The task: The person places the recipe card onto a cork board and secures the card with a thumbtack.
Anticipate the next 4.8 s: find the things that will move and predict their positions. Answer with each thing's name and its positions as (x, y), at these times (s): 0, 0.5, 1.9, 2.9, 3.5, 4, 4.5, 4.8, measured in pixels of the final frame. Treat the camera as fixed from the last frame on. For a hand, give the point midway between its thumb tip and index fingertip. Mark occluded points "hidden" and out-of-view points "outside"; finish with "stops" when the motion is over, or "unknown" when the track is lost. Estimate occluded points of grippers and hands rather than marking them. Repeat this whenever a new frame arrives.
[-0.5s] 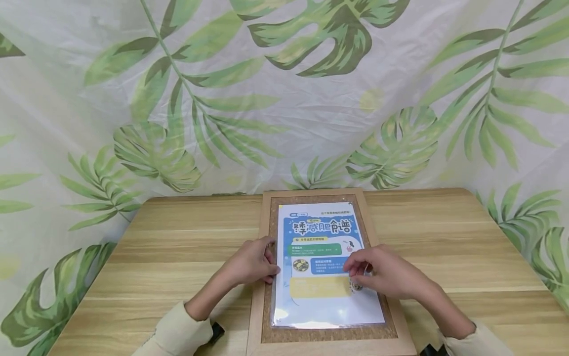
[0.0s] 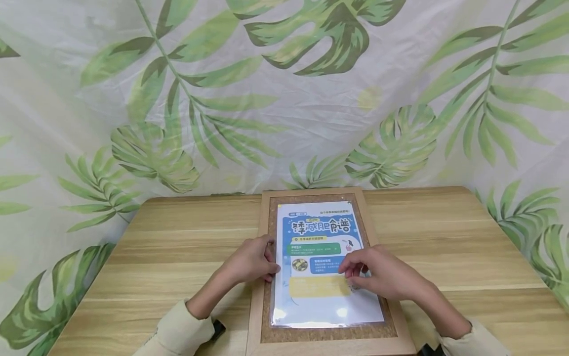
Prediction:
right hand: (332, 276) (321, 281) (271, 307) (267, 316) (266, 313) (267, 313) (267, 313) (271, 314)

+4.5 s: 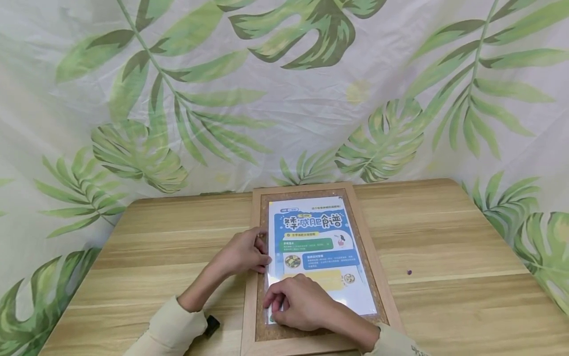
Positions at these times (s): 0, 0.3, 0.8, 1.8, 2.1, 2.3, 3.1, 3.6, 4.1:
right hand: (261, 311) (265, 312) (278, 312) (300, 311) (301, 311) (301, 311) (336, 295) (373, 276) (389, 272)

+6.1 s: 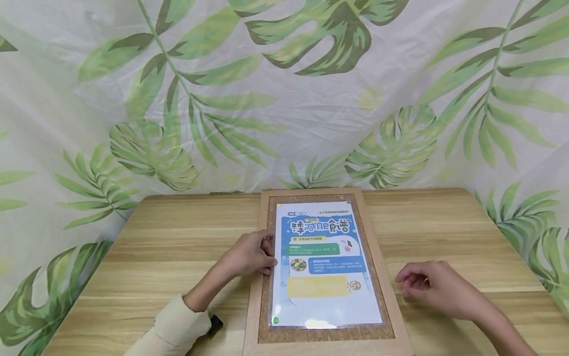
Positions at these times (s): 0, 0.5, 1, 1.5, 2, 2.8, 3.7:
right hand: (387, 287) (370, 302) (361, 312) stops

